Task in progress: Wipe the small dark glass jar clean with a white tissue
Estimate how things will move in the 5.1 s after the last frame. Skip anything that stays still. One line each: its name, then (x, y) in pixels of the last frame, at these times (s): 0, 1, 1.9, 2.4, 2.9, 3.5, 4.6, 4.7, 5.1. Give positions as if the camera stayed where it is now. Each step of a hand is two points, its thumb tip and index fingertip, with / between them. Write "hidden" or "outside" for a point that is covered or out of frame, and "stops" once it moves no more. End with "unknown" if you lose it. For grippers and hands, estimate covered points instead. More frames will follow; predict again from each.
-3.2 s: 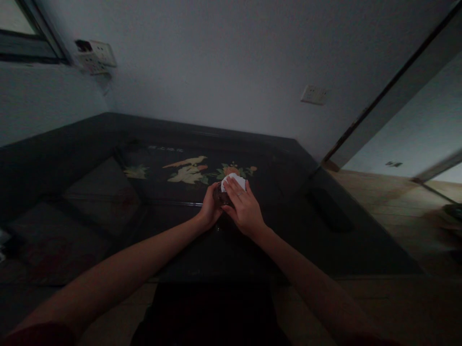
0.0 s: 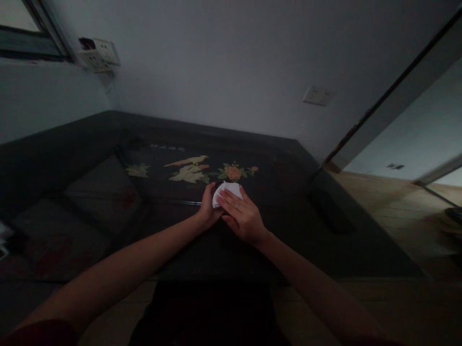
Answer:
small dark glass jar: hidden (221, 198) (220, 190) (224, 187) (236, 187) (262, 173) (268, 179) stops
white tissue: (227, 191) (233, 183) (233, 188) (264, 184) (287, 207) (278, 218) (277, 214) stops
left hand: (217, 183)/(227, 184) (219, 185)/(228, 186) (212, 183)/(224, 181) (214, 177)/(228, 179) (240, 189)/(238, 175) (271, 180)/(263, 165) (274, 189)/(267, 172) (274, 189)/(267, 172) (273, 190)/(271, 175)
right hand: (224, 215)/(216, 198) (229, 205)/(224, 186) (241, 199)/(232, 190) (268, 179)/(267, 176) (284, 198)/(283, 191) (275, 210)/(273, 206) (269, 222)/(268, 211) (269, 221)/(268, 211) (274, 211)/(269, 210)

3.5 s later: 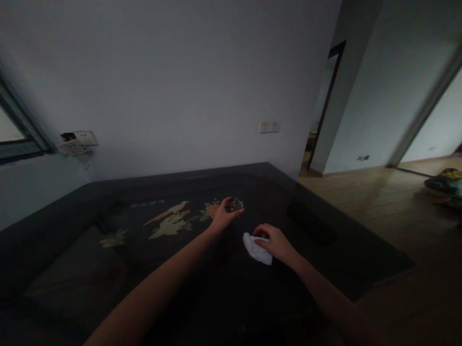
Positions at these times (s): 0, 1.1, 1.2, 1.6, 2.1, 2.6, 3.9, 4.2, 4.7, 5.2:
small dark glass jar: (235, 206) (246, 208) stops
white tissue: (256, 249) (255, 245) (255, 246) (254, 245) (253, 244) (258, 243) (260, 244) (259, 243) (254, 240) (246, 246)
left hand: (242, 211)/(233, 198) (254, 216)/(243, 201) (254, 217)/(244, 202) (249, 219)/(244, 205) (241, 239)/(247, 229) (250, 243)/(249, 223) (267, 255)/(258, 230) (266, 252)/(257, 228) (254, 252)/(247, 231) (217, 233)/(214, 236)
right hand: (256, 240)/(253, 236) (252, 255)/(249, 243) (252, 254)/(249, 243) (254, 241)/(251, 241) (258, 228)/(257, 231) (266, 221)/(264, 223) (266, 247)/(260, 230) (265, 245)/(261, 228) (264, 242)/(261, 226) (221, 230)/(219, 233)

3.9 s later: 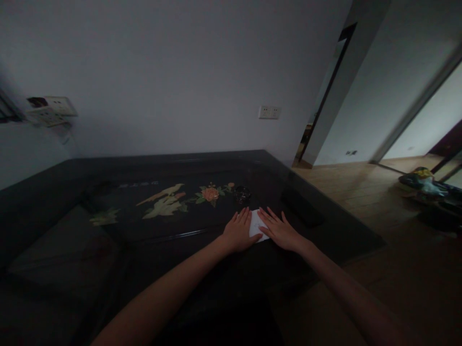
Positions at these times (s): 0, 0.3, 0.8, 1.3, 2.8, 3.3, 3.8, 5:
left hand: (261, 235)/(253, 214) (260, 233)/(252, 212) (249, 232)/(243, 214) (215, 214)/(212, 217) unknown
right hand: (260, 229)/(256, 213) (260, 227)/(257, 212) (258, 224)/(256, 210) (220, 211)/(218, 214) (179, 250)/(183, 235) (181, 233)/(188, 237) (179, 226)/(189, 239) (184, 241)/(185, 241)

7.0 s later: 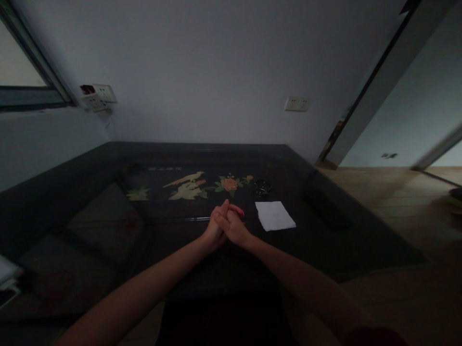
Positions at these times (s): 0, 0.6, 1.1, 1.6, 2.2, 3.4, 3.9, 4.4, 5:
left hand: (231, 200)/(239, 215) (232, 202)/(237, 215) (233, 203)/(238, 217) (233, 201)/(239, 218) (231, 200)/(240, 212) (235, 202)/(241, 212) (238, 214)/(242, 217) (229, 204)/(237, 206) (223, 200)/(237, 206)
right hand: (212, 214)/(211, 220) (202, 238)/(204, 217) (207, 225)/(210, 221) (210, 220)/(211, 221) (213, 212)/(213, 221) (203, 238)/(207, 220) (202, 234)/(215, 223) (206, 220)/(209, 221) (213, 209)/(213, 222)

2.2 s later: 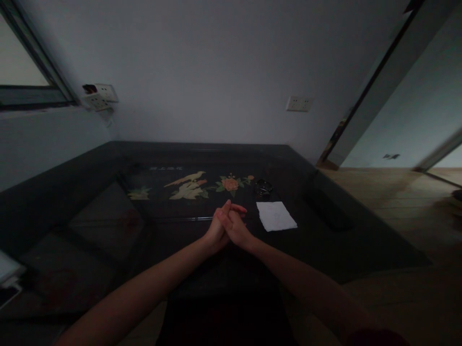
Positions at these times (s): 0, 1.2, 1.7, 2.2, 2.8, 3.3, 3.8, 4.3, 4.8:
left hand: (232, 200)/(241, 212) (236, 202)/(242, 212) (240, 214)/(244, 217) (231, 204)/(239, 206) (224, 200)/(238, 206) (250, 224)/(242, 199) (245, 221)/(242, 209) (240, 211)/(240, 213) (241, 210)/(242, 208)
right hand: (215, 212)/(214, 221) (204, 238)/(208, 220) (203, 234)/(216, 223) (208, 220)/(211, 221) (214, 209)/(214, 222) (238, 190)/(217, 220) (232, 192)/(217, 221) (231, 196)/(215, 221) (226, 195)/(209, 218)

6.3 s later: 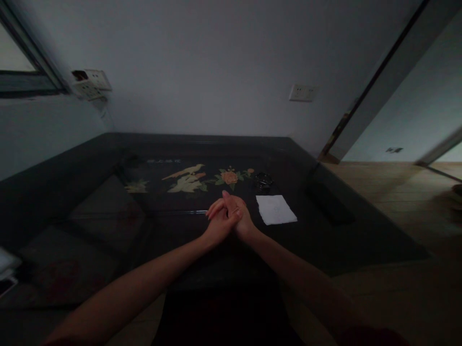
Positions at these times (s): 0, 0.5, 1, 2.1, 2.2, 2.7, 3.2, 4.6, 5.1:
left hand: (240, 211)/(242, 205) (235, 202)/(241, 208) (248, 216)/(243, 203) (245, 215)/(242, 207) (245, 214)/(242, 207) (241, 209)/(241, 207) (248, 224)/(247, 202) (246, 214)/(241, 205) (243, 209)/(240, 206)
right hand: (226, 190)/(212, 220) (225, 190)/(208, 214) (231, 187)/(213, 216) (235, 186)/(220, 218) (235, 187)/(220, 218) (236, 187)/(220, 219) (233, 187)/(225, 213) (233, 192)/(225, 214) (234, 193)/(223, 215)

